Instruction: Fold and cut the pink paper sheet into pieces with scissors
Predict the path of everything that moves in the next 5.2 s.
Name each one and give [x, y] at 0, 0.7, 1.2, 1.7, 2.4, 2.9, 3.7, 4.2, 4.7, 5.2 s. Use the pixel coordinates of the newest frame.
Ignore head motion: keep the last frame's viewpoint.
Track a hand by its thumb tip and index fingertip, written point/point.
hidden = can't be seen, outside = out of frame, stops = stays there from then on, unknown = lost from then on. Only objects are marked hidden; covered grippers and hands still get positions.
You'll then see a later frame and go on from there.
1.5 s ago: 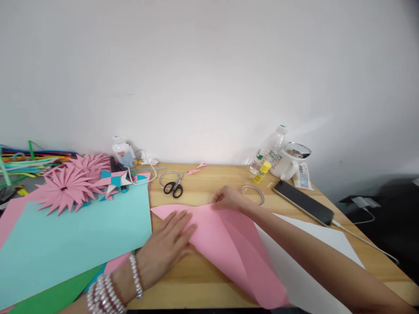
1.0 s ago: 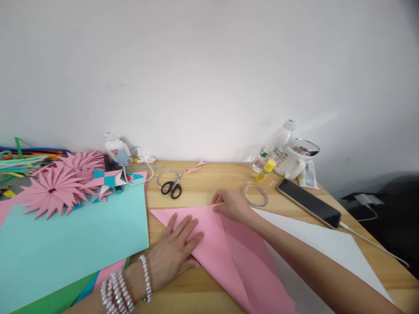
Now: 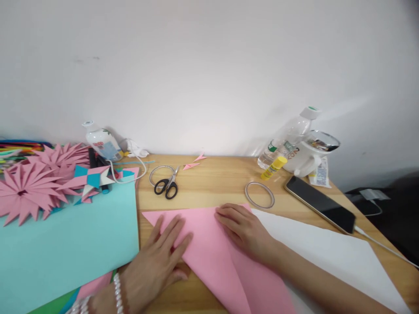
pink paper sheet: [219, 253] [210, 244] [210, 242] [210, 243] [212, 243] [211, 242] [216, 246] [227, 258] [228, 259] [232, 258]
left hand: [185, 273]/[195, 236] [164, 285]/[182, 239] [162, 284]/[180, 237] [162, 279]/[180, 236] [164, 277]/[180, 235] [164, 276]/[180, 235] [162, 274]/[177, 230] [156, 284]/[177, 240] [171, 301]/[188, 245] outside/[199, 270]
right hand: [226, 225]/[214, 218] [226, 225]/[214, 218] [226, 224]/[216, 217] [226, 221]/[217, 217] [226, 223]/[217, 216] [226, 223]/[217, 215] [227, 222]/[217, 217] [220, 224]/[221, 225] stops

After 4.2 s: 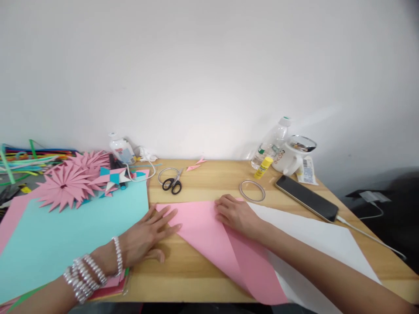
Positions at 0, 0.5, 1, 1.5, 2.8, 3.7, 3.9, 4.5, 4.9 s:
pink paper sheet: [223, 240] [224, 240] [226, 239] [226, 240] [226, 241] [222, 232] stops
left hand: [164, 260]/[181, 226] [176, 272]/[190, 228] [183, 294]/[199, 245] outside/[213, 264] outside/[221, 265] [187, 266]/[185, 216] [185, 254]/[179, 211] [186, 233]/[178, 205] [189, 229]/[179, 205]
right hand: [217, 213]/[218, 215] [217, 216]/[218, 215] [217, 216]/[217, 215] [217, 216]/[216, 213] [219, 215]/[217, 212] [204, 281]/[190, 245] stops

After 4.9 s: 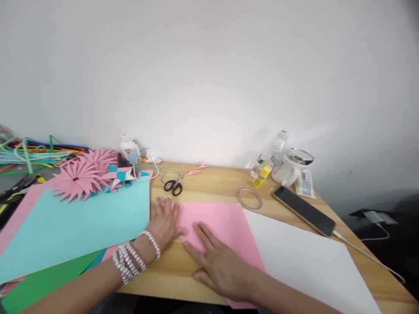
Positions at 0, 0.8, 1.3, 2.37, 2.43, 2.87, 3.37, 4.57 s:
pink paper sheet: [218, 234] [218, 234] [216, 234] [204, 192] [203, 192] [200, 193] [200, 196] [197, 190]
left hand: [187, 229]/[178, 206] [179, 232]/[161, 220] [194, 211]/[195, 201] [194, 180]/[194, 180] unknown
right hand: [196, 281]/[185, 243] [195, 279]/[186, 244] [193, 281]/[182, 253] [234, 180]/[231, 181] [234, 180]/[231, 182] [237, 180]/[234, 185] [235, 184]/[234, 191] [235, 186]/[236, 183]

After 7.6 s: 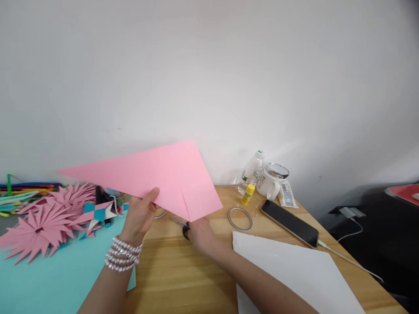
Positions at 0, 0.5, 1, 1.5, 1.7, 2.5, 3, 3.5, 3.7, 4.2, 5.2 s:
pink paper sheet: [164, 174] [178, 189] [187, 190] [182, 196] [185, 195] [169, 181] [174, 175] [171, 159] [173, 161] [199, 175] [195, 175]
black-handled scissors: [184, 227] [231, 202] [233, 188] [232, 189] [235, 190] [220, 217] [223, 210] [228, 211] [224, 207] [220, 203] [203, 219]
left hand: [160, 187]/[155, 177] [172, 202]/[168, 190] [183, 207]/[184, 206] [168, 197]/[163, 187] [176, 204]/[174, 193] [181, 196]/[175, 188] [182, 190]/[174, 191] [176, 176]/[170, 179] [175, 176]/[168, 179] [195, 184]/[185, 194] [186, 182]/[179, 193]
right hand: [189, 229]/[181, 223] [230, 202]/[223, 196] [219, 189]/[227, 185] [218, 193]/[226, 187] [221, 192]/[228, 187] [209, 213]/[217, 213] [208, 208]/[214, 206] [211, 207]/[218, 197] [206, 204]/[213, 198] [202, 197]/[210, 198] [187, 237]/[190, 221]

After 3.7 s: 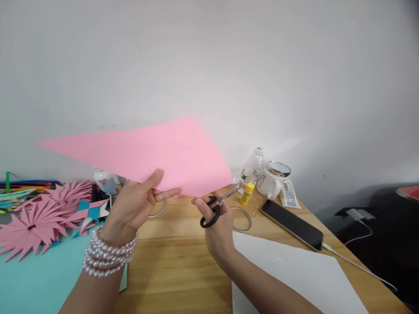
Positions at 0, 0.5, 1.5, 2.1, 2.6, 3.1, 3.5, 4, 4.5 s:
pink paper sheet: [164, 155] [191, 170] [187, 170] [188, 173] [188, 173] [186, 172] stops
black-handled scissors: [217, 205] [213, 200] [194, 217] [194, 215] stops
left hand: [165, 171]/[159, 174] [185, 179]/[175, 189] [176, 177]/[169, 189] [177, 177]/[177, 184] stops
right hand: [199, 201]/[207, 195] [194, 194]/[203, 194] [175, 235]/[180, 219] [175, 233]/[180, 219] [175, 231]/[181, 219] [176, 228]/[182, 220] [176, 225]/[182, 222] stops

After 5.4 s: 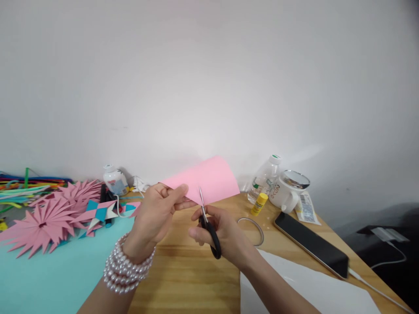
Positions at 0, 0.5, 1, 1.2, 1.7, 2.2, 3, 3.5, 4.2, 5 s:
pink paper sheet: [204, 180] [204, 179] [204, 179] [206, 180] [208, 182] [207, 180] [206, 178] [204, 169] [197, 165] [198, 165]
left hand: [192, 187]/[188, 196] [193, 186]/[186, 199] [193, 186]/[183, 202] [195, 187]/[192, 203] [196, 189]/[202, 200] [197, 188]/[203, 196] [196, 188]/[203, 193] [196, 190]/[191, 187] [199, 192]/[192, 191] [199, 194]/[194, 194]
right hand: [186, 236]/[195, 221] [186, 232]/[196, 224] [186, 231]/[197, 226] [187, 232]/[198, 216] [187, 231]/[201, 217] [189, 231]/[202, 218] [189, 226]/[203, 217] [189, 233]/[198, 213] [191, 229]/[195, 216] [192, 226]/[195, 214]

